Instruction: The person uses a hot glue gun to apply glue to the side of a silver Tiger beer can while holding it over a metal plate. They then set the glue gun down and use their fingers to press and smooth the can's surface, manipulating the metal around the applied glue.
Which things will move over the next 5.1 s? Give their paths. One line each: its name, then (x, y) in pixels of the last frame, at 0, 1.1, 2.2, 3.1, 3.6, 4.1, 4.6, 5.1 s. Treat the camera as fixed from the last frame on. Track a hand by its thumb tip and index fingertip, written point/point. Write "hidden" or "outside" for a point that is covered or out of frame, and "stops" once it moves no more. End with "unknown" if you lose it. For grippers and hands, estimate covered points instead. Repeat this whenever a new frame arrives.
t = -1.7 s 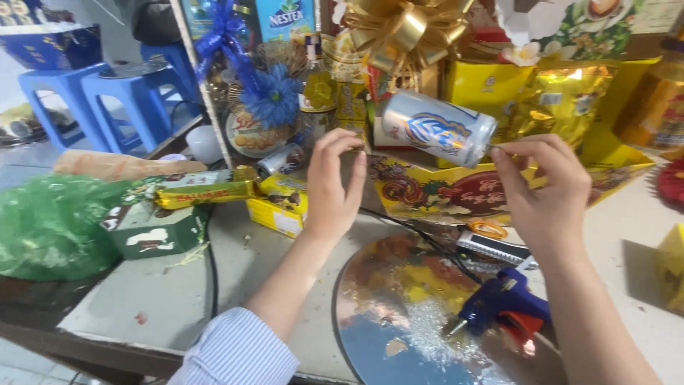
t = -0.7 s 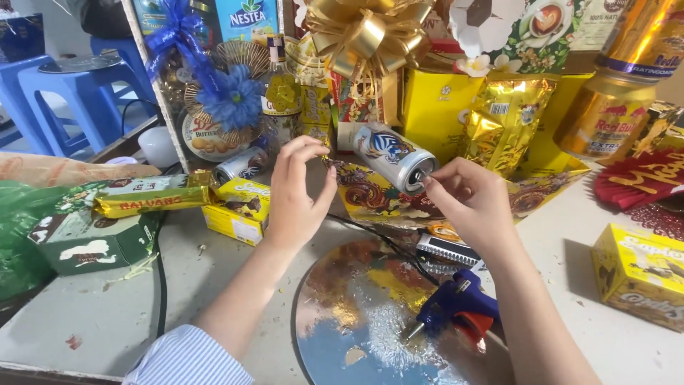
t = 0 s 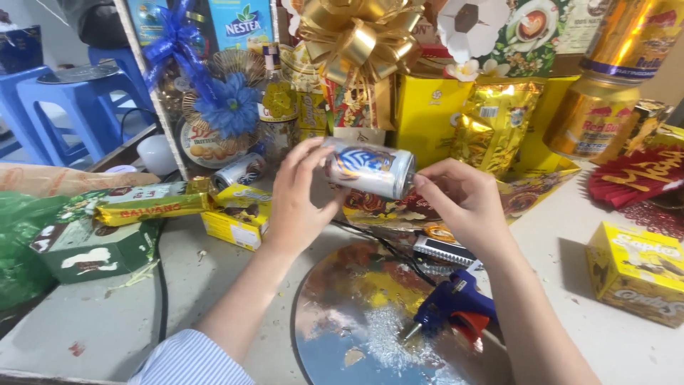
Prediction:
silver Tiger beer can: (369, 170) (359, 177) (390, 174) (396, 165) (415, 171) (415, 169) (420, 165) (407, 176)
left hand: (346, 188)/(331, 146) (340, 195)/(335, 148) (393, 203)/(379, 168) (374, 203)/(371, 184) (353, 179)/(359, 175) (347, 175)/(354, 169) (351, 186)/(358, 171) (349, 179)/(358, 184)
right hand: (420, 182)/(416, 176) (405, 195)/(401, 187) (384, 208)/(397, 155) (403, 183)/(407, 153) (405, 186)/(413, 161) (408, 180)/(413, 159) (411, 177)/(417, 150) (397, 192)/(408, 159)

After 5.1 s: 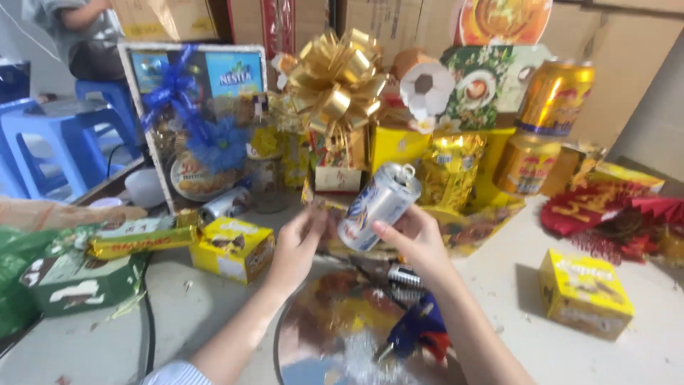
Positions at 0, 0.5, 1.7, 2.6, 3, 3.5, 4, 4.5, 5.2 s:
silver Tiger beer can: (378, 207) (361, 212) (358, 224) (346, 211) (349, 222) (348, 223) (367, 221) stops
left hand: (328, 210)/(336, 214) (347, 227)/(366, 236) (360, 234)/(356, 214) (355, 231)/(336, 203) (361, 253)/(338, 203) (361, 257)/(338, 205) (368, 257)/(355, 202) (368, 258)/(353, 207) (352, 241)/(354, 202)
right hand: (369, 221)/(380, 193) (368, 219)/(368, 206) (357, 229)/(366, 200) (359, 226)/(367, 200) (338, 255)/(355, 210) (338, 256)/(356, 212) (353, 252)/(360, 217) (352, 257)/(359, 222) (364, 240)/(362, 214)

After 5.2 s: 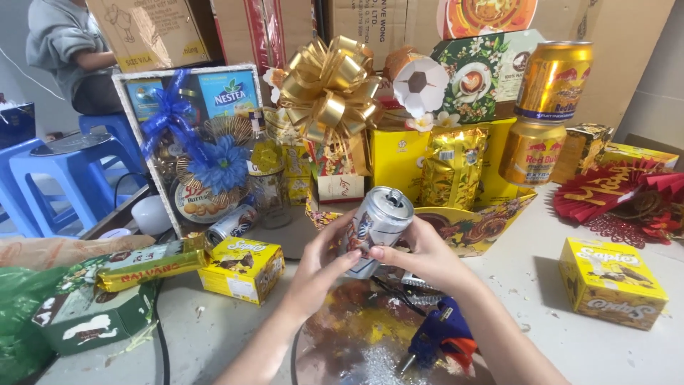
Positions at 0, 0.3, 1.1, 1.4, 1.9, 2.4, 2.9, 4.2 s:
silver Tiger beer can: (375, 232) (374, 234) (373, 230) (371, 233) (381, 229) (362, 230) (339, 235) (354, 242)
left hand: (360, 253)/(358, 213) (359, 243)/(359, 213) (358, 244)/(358, 213) (363, 245)/(357, 208) (375, 251)/(363, 202) (384, 263)/(355, 209) (311, 236)/(334, 211) (333, 248)/(344, 208)
right hand: (372, 252)/(368, 225) (370, 253)/(366, 229) (370, 249)/(375, 221) (367, 248)/(371, 212) (371, 250)/(378, 188) (360, 251)/(353, 203) (358, 249)/(356, 204) (351, 264)/(350, 228)

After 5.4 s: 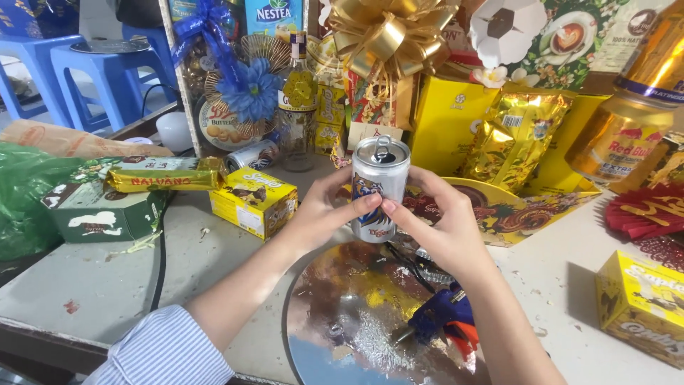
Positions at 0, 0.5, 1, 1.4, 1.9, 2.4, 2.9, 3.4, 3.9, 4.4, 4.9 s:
silver Tiger beer can: (378, 190) (379, 197) (366, 186) (372, 192) (367, 196) (367, 197) (366, 188) (366, 193) (369, 191) (371, 191) (364, 190)
left hand: (381, 199)/(382, 169) (388, 201)/(382, 174) (390, 201)/(358, 160) (366, 177)/(374, 158) (366, 183)/(375, 168) (370, 196)/(366, 154) (352, 171)/(347, 133) (392, 211)/(361, 156) (390, 201)/(362, 150) (386, 200)/(362, 147) (358, 181)/(354, 144)
right hand: (383, 205)/(391, 168) (387, 206)/(392, 173) (380, 207)/(391, 173) (371, 212)/(394, 167) (369, 217)/(394, 175) (372, 216)/(382, 178) (376, 206)/(382, 169) (377, 210)/(382, 177) (374, 207)/(383, 181) (374, 209)/(384, 181) (377, 204)/(381, 172)

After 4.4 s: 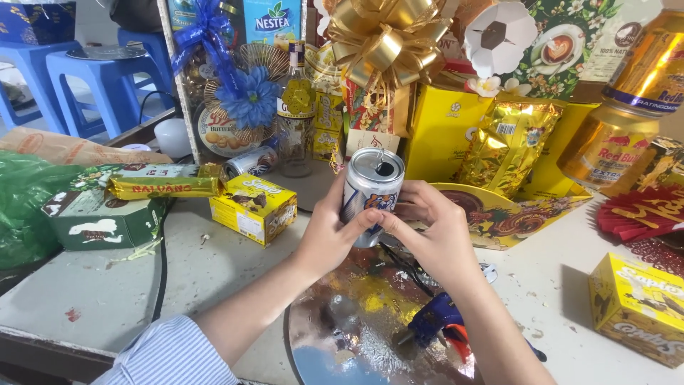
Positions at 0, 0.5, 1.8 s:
left hand: (386, 207)/(361, 154) (358, 188)/(353, 152) (356, 186)/(368, 172)
right hand: (375, 215)/(384, 187) (377, 211)/(380, 179) (513, 314)/(520, 288)

